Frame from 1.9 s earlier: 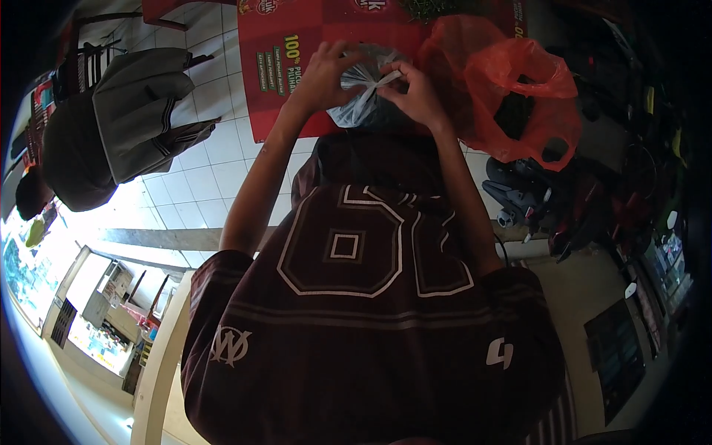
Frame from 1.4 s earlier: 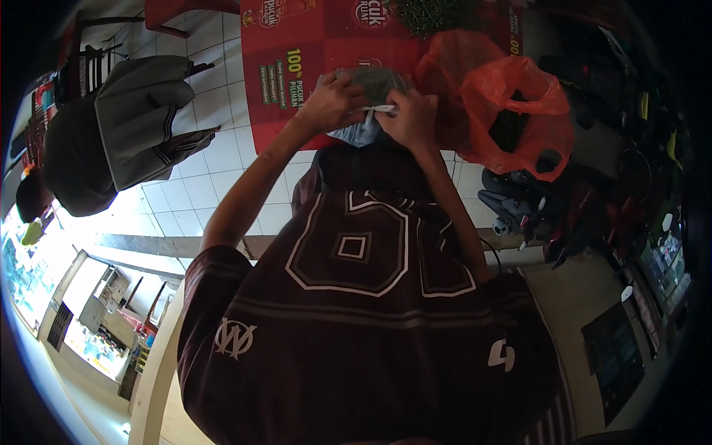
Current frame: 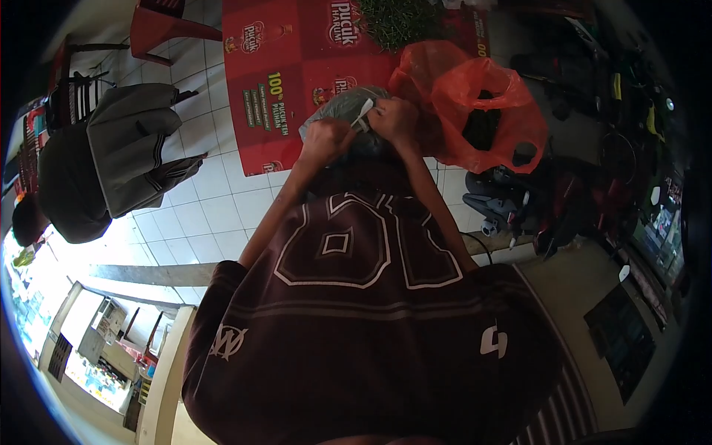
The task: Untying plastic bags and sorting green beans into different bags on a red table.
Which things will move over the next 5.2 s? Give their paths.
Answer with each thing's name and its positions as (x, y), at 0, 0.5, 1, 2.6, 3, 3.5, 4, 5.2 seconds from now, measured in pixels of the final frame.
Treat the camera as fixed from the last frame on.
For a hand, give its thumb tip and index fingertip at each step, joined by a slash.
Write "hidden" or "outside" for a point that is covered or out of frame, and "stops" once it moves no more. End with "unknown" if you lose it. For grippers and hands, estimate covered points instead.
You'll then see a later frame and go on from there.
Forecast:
white plastic bag of green beans: (347, 120) (346, 122) (344, 122) (343, 123) (340, 115) (324, 115) (346, 126) (361, 94)
left hand: (354, 132)/(343, 135) (350, 144)/(341, 143) (345, 130)/(349, 114) (346, 160)/(324, 168) (328, 117)/(317, 120) (360, 123)/(355, 114) (354, 109)/(360, 123) (359, 112)/(353, 111)
right hand: (370, 109)/(380, 114) (371, 112)/(383, 115) (363, 127)/(363, 118) (371, 143)/(378, 155) (357, 118)/(360, 117) (363, 122)/(367, 122) (349, 90)/(359, 98) (366, 115)/(367, 91)

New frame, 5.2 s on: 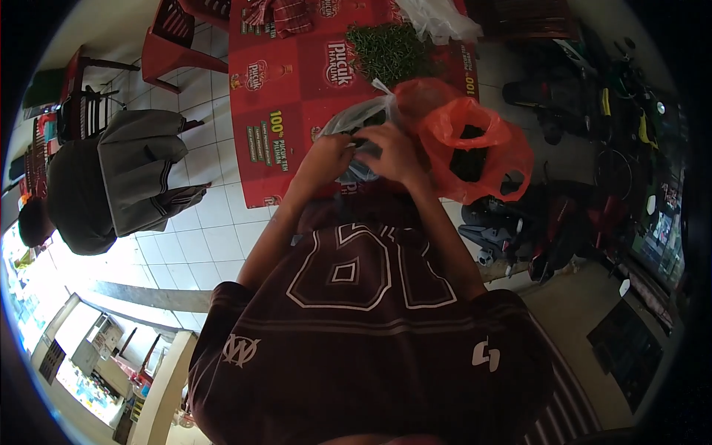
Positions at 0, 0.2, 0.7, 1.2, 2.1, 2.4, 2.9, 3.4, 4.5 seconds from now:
white plastic bag of green beans: (356, 133) (359, 132) (350, 136) (354, 143) (334, 137) (333, 134) (325, 132) (324, 132) (321, 137)
left hand: (354, 150)/(348, 149) (352, 147)/(347, 147) (349, 163)/(340, 166) (324, 146)/(319, 162) (298, 146)/(289, 136) (298, 142)/(285, 136) (279, 118)/(277, 113) (289, 129)/(279, 124) (281, 120)/(279, 119)
right hand: (361, 154)/(362, 131) (356, 152)/(360, 145) (363, 123)/(368, 131) (383, 117)/(397, 129) (357, 150)/(344, 117) (349, 158)/(333, 109) (333, 151)/(317, 107) (333, 139)/(326, 100) (342, 130)/(349, 108)

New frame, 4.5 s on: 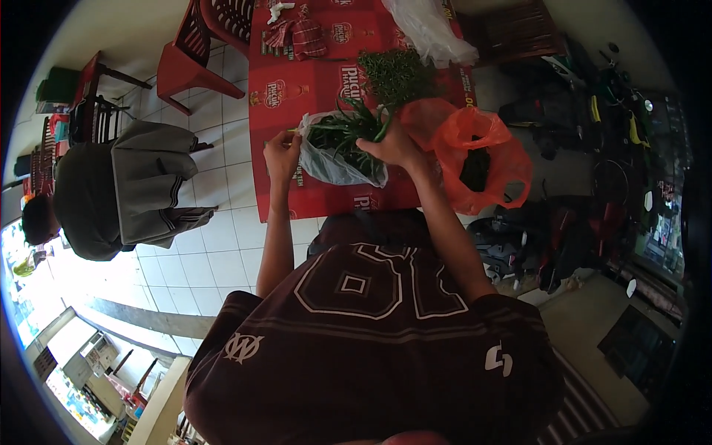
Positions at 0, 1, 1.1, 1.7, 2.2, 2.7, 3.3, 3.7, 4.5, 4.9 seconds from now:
white plastic bag of green beans: (337, 150) (356, 144) (356, 144) (356, 144) (356, 144) (356, 144) (356, 144) (356, 144) (338, 150) (338, 146)
orange plastic bag: (476, 156) (476, 156) (476, 156) (476, 156) (476, 156) (514, 135) (488, 147) (477, 147) stops
handful of green beans: (363, 131) (500, 194) (485, 170) (465, 152) hidden hidden hidden hidden hidden hidden
single green bean: hidden (323, 63) (327, 66) (318, 67) (372, 51) (471, 40) (444, 47) hidden hidden hidden
left hand: (298, 135)/(296, 135) (312, 66)/(313, 54) (317, 70)/(318, 63) (314, 74)/(309, 70) (411, 54)/(408, 52) (478, 73)/(476, 71) (457, 69)/(445, 77) (496, 160)/(486, 155) (337, 150)/(315, 121) (342, 143)/(319, 112)
right hand: (359, 142)/(364, 122) (500, 199)/(505, 185) (484, 173)/(487, 160) (481, 141)/(485, 140) (444, 145)/(461, 123) (452, 164)/(461, 148) (487, 126)/(489, 126) (501, 148)/(497, 137) (345, 148)/(342, 130) (350, 155)/(346, 108)

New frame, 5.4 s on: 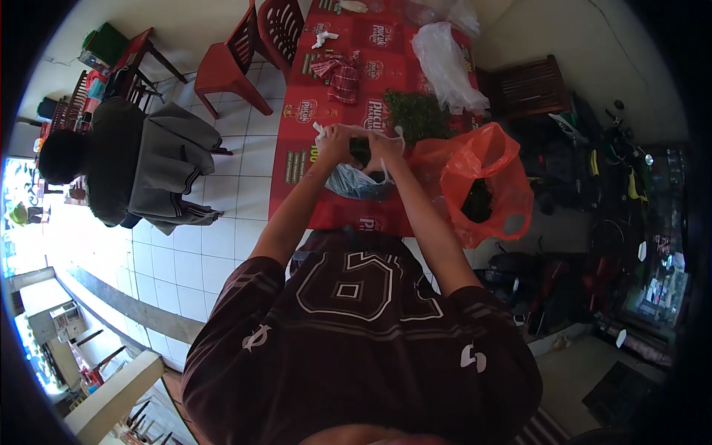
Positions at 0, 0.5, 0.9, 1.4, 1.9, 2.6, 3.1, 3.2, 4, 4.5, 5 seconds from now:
orange plastic bag: (476, 186) (476, 186) (476, 186) (476, 186) (476, 186) (476, 186) (461, 180) (456, 178) (458, 181) (467, 181) (473, 182)
handful of green beans: (359, 150) (355, 155) (351, 158) (349, 152) (378, 146) (468, 179) (469, 189) hidden hidden hidden hidden
left hand: (355, 166)/(352, 132) (351, 171)/(350, 144) (345, 171)/(347, 152) (347, 158)/(350, 147) (375, 156)/(371, 144) (463, 184)/(467, 168) (455, 190)/(461, 173) (458, 188)/(463, 172) (444, 209)/(449, 203) (447, 223)/(447, 222) (362, 202)/(363, 170)
right hand: (364, 171)/(368, 129) (357, 174)/(351, 139) (355, 174)/(351, 145) (353, 161)/(348, 140) (382, 161)/(384, 139) (461, 189)/(473, 169) (458, 235)/(465, 224) (455, 227)/(462, 222) (460, 230)/(463, 226) (497, 198)/(499, 192) (384, 172)/(381, 169)

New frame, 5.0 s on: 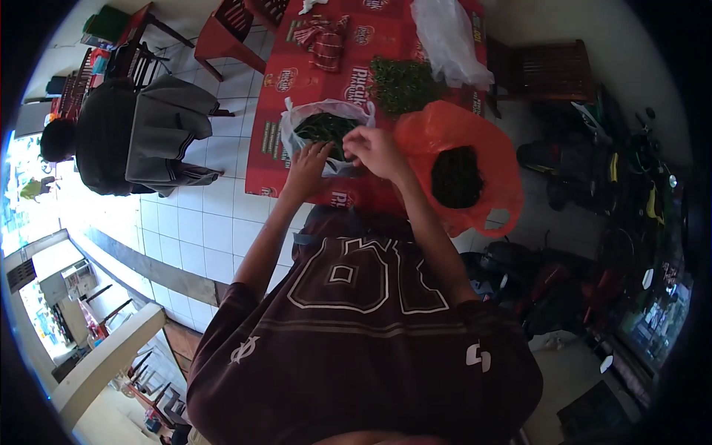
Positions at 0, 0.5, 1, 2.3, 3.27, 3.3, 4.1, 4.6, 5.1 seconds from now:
white plastic bag of green beans: (324, 133) (332, 143) (331, 143) (327, 149) stops
handful of green beans: hidden hidden hidden hidden (323, 146) (323, 146) (333, 140) (332, 133) (377, 124)
left hand: (330, 177)/(331, 144) (320, 189)/(323, 180) (321, 192)/(325, 177) (283, 144)/(278, 136) (293, 163)/(277, 152) (294, 162)/(278, 151) (300, 153)/(292, 140) (307, 160)/(291, 141) (309, 159)/(296, 148)
right hand: (346, 149)/(344, 145) (354, 159)/(355, 118) (347, 171)/(356, 123) (321, 153)/(324, 119) (324, 145)/(331, 120) (324, 144)/(331, 122) (328, 138)/(332, 123) (327, 130)/(328, 122) (368, 129)/(366, 117)

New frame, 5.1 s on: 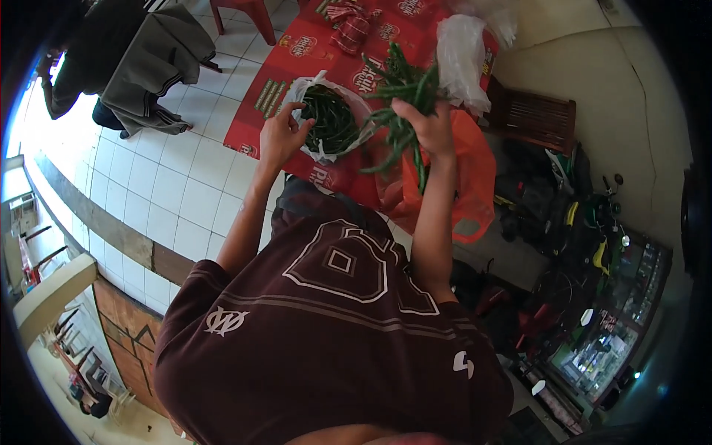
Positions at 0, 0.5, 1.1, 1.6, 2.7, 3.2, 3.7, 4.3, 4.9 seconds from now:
handful of green beans: (405, 106) (456, 208) (438, 175) hidden hidden hidden hidden hidden hidden
single green bean: hidden hidden hidden hidden (384, 191) (401, 189) (422, 237) hidden hidden
single green bean: hidden hidden hidden hidden (399, 174) (438, 182) (436, 199) hidden hidden
left hand: (312, 122)/(302, 109) (369, 166)/(359, 162) (363, 154)/(353, 142) (364, 144)/(358, 138) (391, 172)/(392, 170) (414, 167)/(418, 172) (426, 200)/(420, 200) (363, 165)/(353, 162) (376, 145)/(365, 149)
right hand: (396, 107)/(396, 97) (461, 198)/(453, 184) (455, 157)/(451, 156) (441, 169)/(451, 161) (422, 185)/(411, 191) (460, 174)/(452, 174) (430, 207)/(429, 212) (450, 188)/(446, 185) (426, 168)/(418, 165)

